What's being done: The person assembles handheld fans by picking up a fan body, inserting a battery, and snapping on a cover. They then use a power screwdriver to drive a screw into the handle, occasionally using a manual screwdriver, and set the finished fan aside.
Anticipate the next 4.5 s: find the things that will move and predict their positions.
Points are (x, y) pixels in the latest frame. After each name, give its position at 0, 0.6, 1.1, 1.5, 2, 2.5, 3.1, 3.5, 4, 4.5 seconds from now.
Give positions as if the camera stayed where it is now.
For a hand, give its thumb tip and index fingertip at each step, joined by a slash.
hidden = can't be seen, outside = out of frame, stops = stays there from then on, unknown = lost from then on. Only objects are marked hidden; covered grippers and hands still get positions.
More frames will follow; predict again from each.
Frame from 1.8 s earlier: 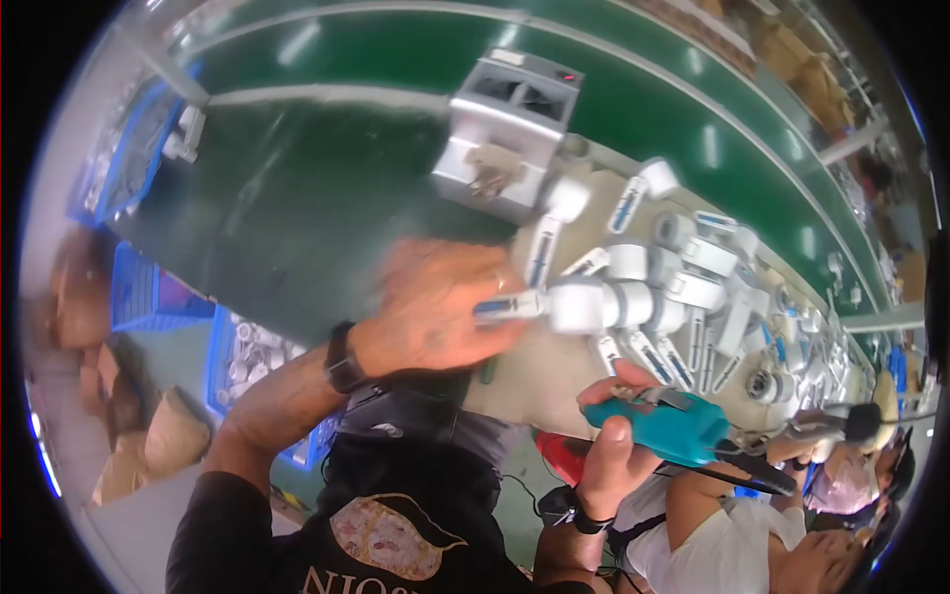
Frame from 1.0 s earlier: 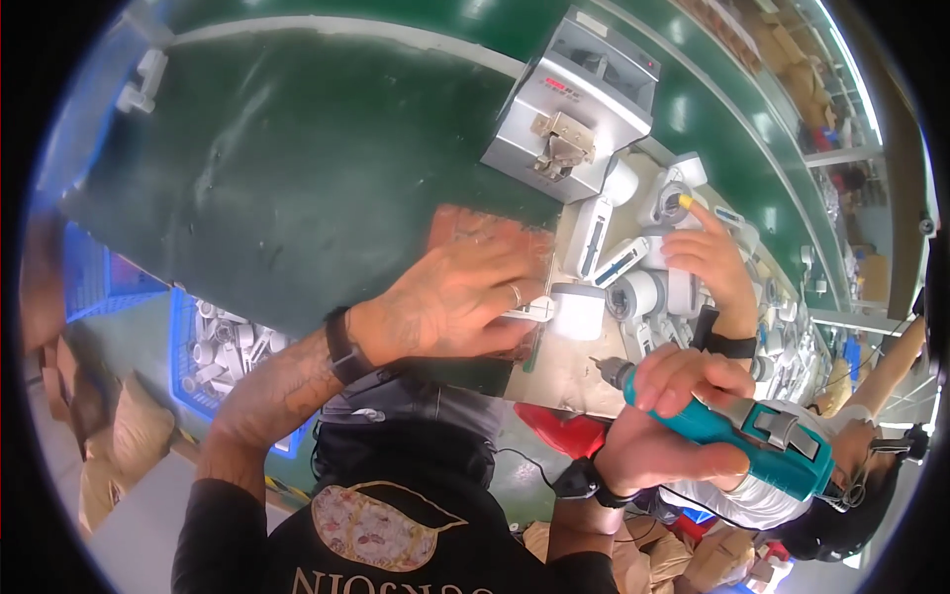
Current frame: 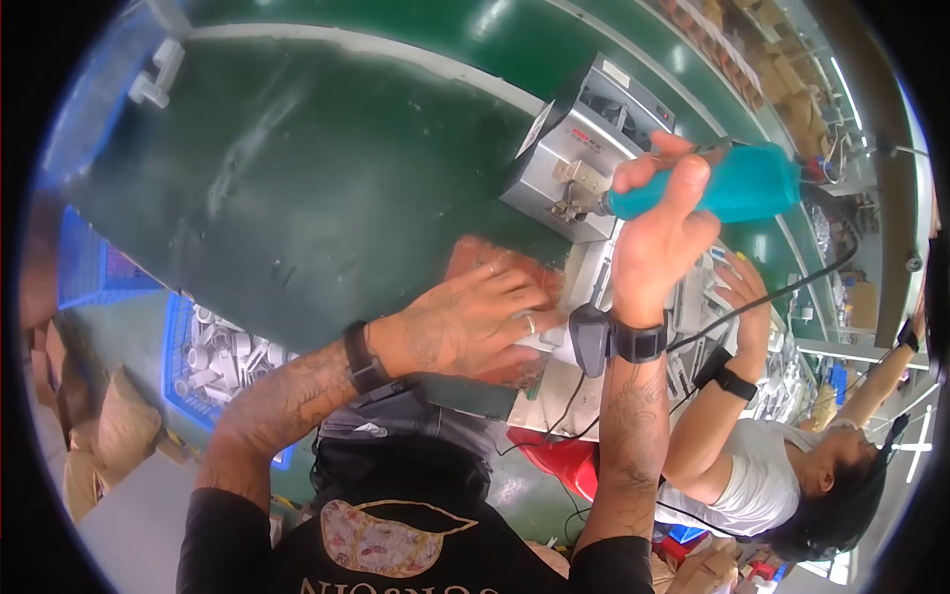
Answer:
teal power screwdriver: (710, 186) (690, 179) (693, 328) (688, 322) (689, 347) (683, 355) (687, 359) (679, 345) (684, 353) (678, 345)
left hand: (528, 353)/(558, 320) (534, 350)/(549, 312) (533, 349)/(555, 311) (534, 350)/(555, 311) (530, 340)/(543, 323) stops
right hand: (697, 156)/(654, 141) (659, 154)/(624, 157) (682, 334)/(641, 276) (681, 324)/(635, 276) (716, 368)/(649, 288) (703, 381)/(638, 294) (690, 373)/(647, 299) (673, 355)/(627, 297) (694, 369)/(642, 302) (676, 347)/(630, 315)

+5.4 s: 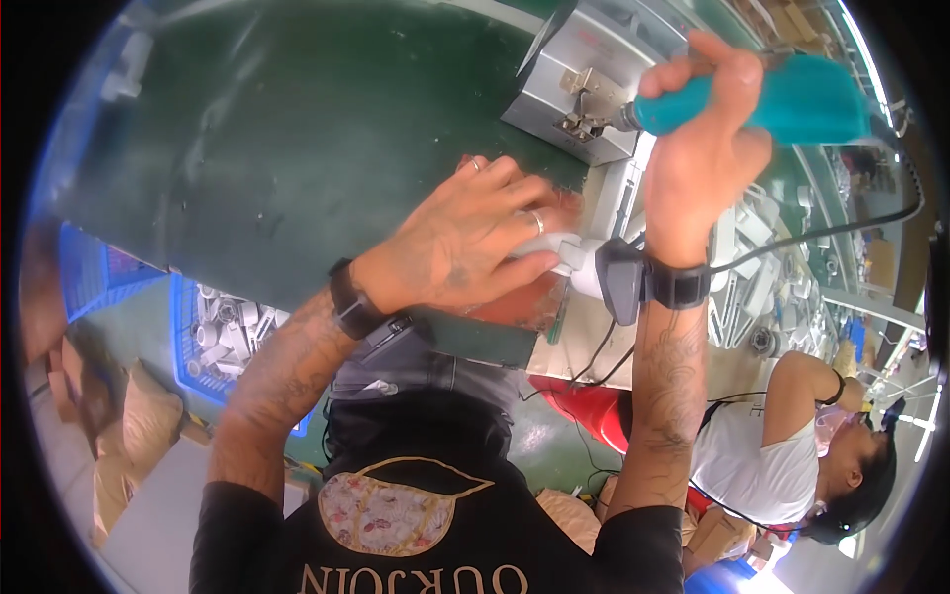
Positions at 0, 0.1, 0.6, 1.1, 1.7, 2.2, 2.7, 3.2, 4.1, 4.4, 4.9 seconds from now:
teal power screwdriver: (754, 101) (733, 76) (765, 249) (728, 285) (709, 290) (733, 441) (722, 467) (737, 405) (691, 81) (742, 89) (741, 139)
white handheld fan: (561, 252) (557, 249) (566, 255) (564, 252) (549, 276) (299, 63) (271, 56) stops
white handheld fan: (629, 196) (629, 196) (629, 196) (629, 196) (629, 196) (629, 196) (654, 163) (609, 258) (554, 236) (562, 237) (570, 242)
left hand: (537, 254)/(563, 223) (542, 260)/(555, 225) (541, 259)/(568, 224) (537, 261)/(562, 227) (535, 284)/(562, 251) (340, 86)/(326, 59) (638, 201)/(613, 179) (567, 261)/(574, 231) (556, 266)/(569, 221) stops
right hand: (751, 63)/(685, 42) (718, 37)/(661, 31) (781, 218)/(709, 164) (727, 289)/(661, 222) (660, 295)/(642, 243) (727, 476)/(700, 401) (698, 495)/(685, 418) (732, 434)/(697, 337) (669, 56)/(628, 61) (709, 45)/(667, 44) (711, 104)/(661, 96)

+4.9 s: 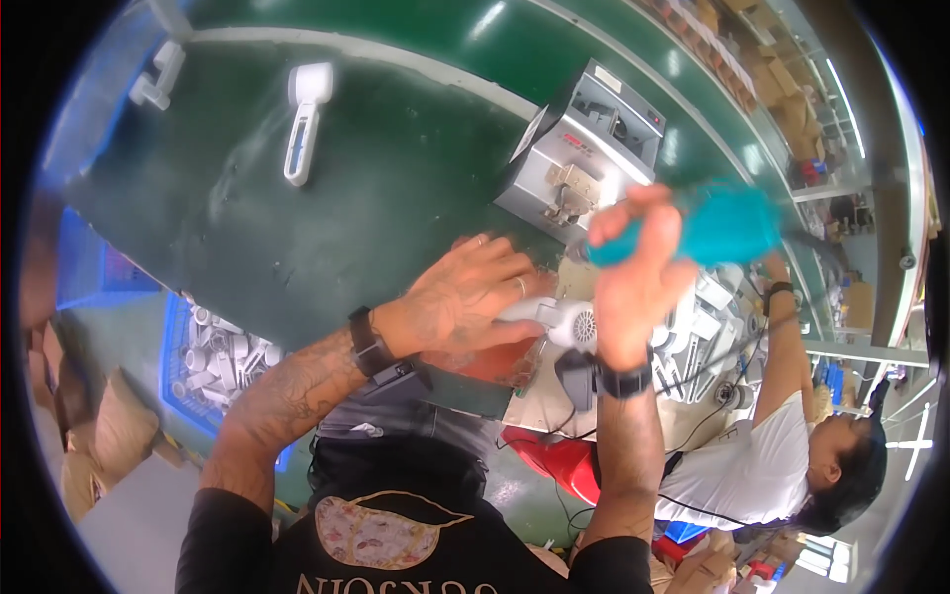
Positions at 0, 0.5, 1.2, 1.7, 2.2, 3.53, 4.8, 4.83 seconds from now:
teal power screwdriver: (690, 232) (679, 303) (697, 277) (675, 177) (683, 338) (678, 479) (700, 415) (704, 413)
white handheld fan: (546, 315) (546, 315) (551, 315) (538, 311) (547, 312) (313, 120) stops
white handheld fan: (641, 306) (641, 306) (641, 306) (641, 306) (641, 306) (641, 306) (553, 329) (553, 328)
left hand: (532, 330)/(546, 293) (534, 332)/(543, 296) (535, 327)/(544, 293) (533, 326)/(545, 297) (528, 324)/(546, 288) (469, 214)/(479, 182) (530, 342)/(542, 312) (532, 341)/(544, 312)
right hand: (666, 206)/(629, 196) (660, 290)/(628, 259) (675, 250)/(636, 229) (652, 153)/(618, 158) (662, 331)/(632, 289) (658, 498)/(635, 437) (695, 415)/(662, 352) (705, 421)/(666, 350)

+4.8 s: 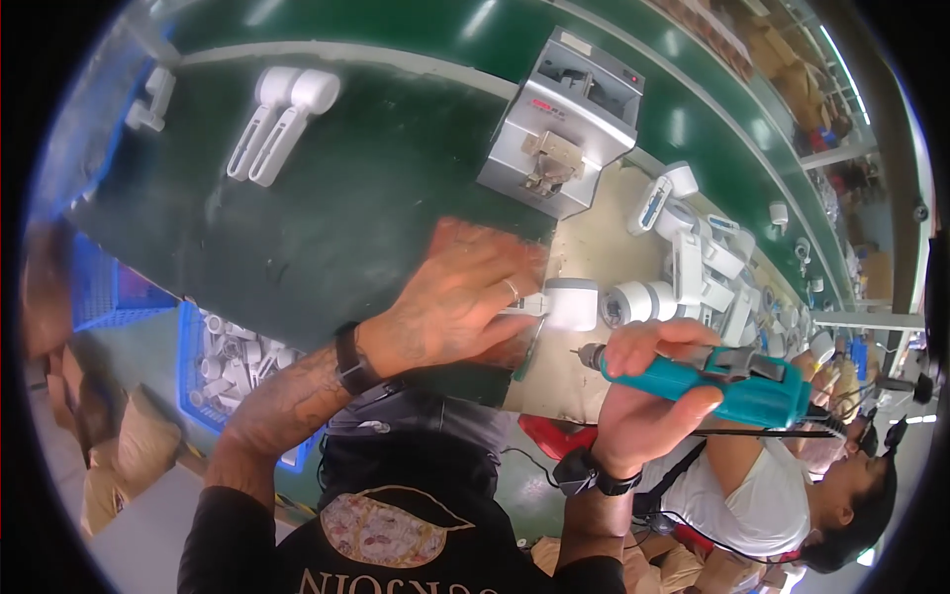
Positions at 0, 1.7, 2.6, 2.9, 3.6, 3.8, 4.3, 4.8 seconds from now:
teal power screwdriver: (710, 383) (660, 322) (628, 307) (633, 315) (630, 329) (680, 346) (675, 129) (666, 165)
white handheld fan: (545, 304) (522, 305) (507, 306) (512, 307) (513, 311) (523, 306) (523, 296) (530, 289)
left hand: (523, 319)/(533, 287) (516, 320)/(528, 285) (516, 320)/(522, 286) (520, 320)/(524, 284) (521, 322)/(526, 287) (527, 319)/(534, 289) (525, 314)/(539, 274) (523, 310)/(536, 268)
right hand: (709, 390)/(662, 315) (653, 340)/(598, 256) (587, 320)/(564, 241) (591, 329)/(567, 247) (584, 356)/(575, 263) (690, 381)/(637, 263) (655, 100)/(614, 102) (637, 143)/(600, 146)

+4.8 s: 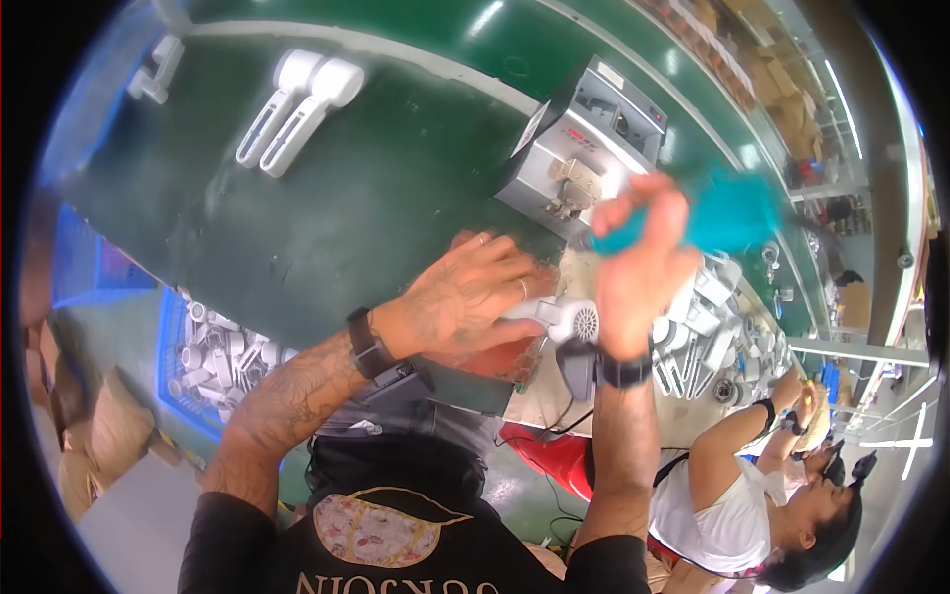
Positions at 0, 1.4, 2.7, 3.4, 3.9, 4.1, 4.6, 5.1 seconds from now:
teal power screwdriver: (692, 217) (700, 192) (671, 345) (668, 452) (669, 447) (668, 445) (673, 470) (662, 479)
white handheld fan: (549, 313) (544, 312) (545, 311) (530, 345) (352, 132) (348, 129) (358, 133) (343, 140)
left hand: (533, 329)/(550, 290) (533, 329)/(548, 291) (526, 315)/(549, 290) (501, 353)/(516, 332) (341, 158)/(328, 134) (336, 155)/(324, 130) (347, 142)/(337, 117) (638, 281)/(635, 260)
right hand: (671, 194)/(632, 188) (684, 162)/(646, 154) (651, 340)/(619, 307) (677, 483)/(640, 417) (656, 471)/(625, 406) (655, 470)/(621, 406) (651, 491)/(629, 429) (628, 457)/(623, 448)

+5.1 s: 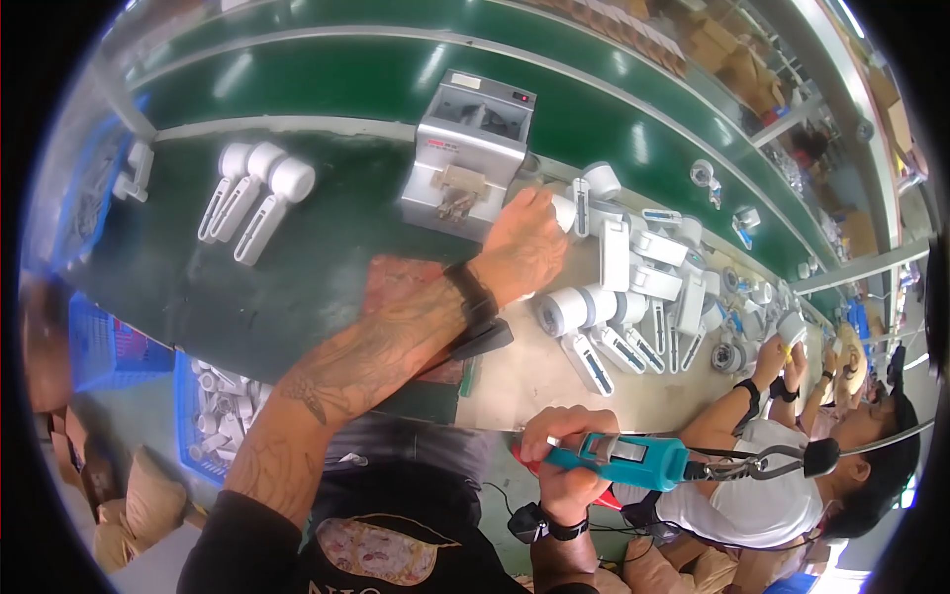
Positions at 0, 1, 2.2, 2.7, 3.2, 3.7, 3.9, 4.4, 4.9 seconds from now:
teal power screwdriver: (616, 456) (616, 270) (560, 243) (545, 241) (519, 138) (556, 275) (549, 280) (549, 285) (624, 391)
white handheld fan: (549, 230) (475, 315) (469, 311) (470, 309) (454, 310) (472, 306) (467, 304) (468, 307) (475, 324)
left hand: (563, 261)/(552, 241) (461, 322)/(463, 295) (463, 329)/(471, 289) (464, 328)/(468, 288) (464, 325)/(468, 287) (455, 315)/(468, 287) (454, 315)/(459, 291) (454, 318)/(467, 286) (447, 338)/(465, 308)
right hand: (565, 436)/(560, 428) (614, 271)/(560, 222) (523, 241)/(515, 225) (511, 238)/(503, 241) (488, 122)/(478, 136) (531, 264)/(517, 234) (522, 278)/(513, 245) (507, 286)/(504, 275) (624, 412)/(580, 358)

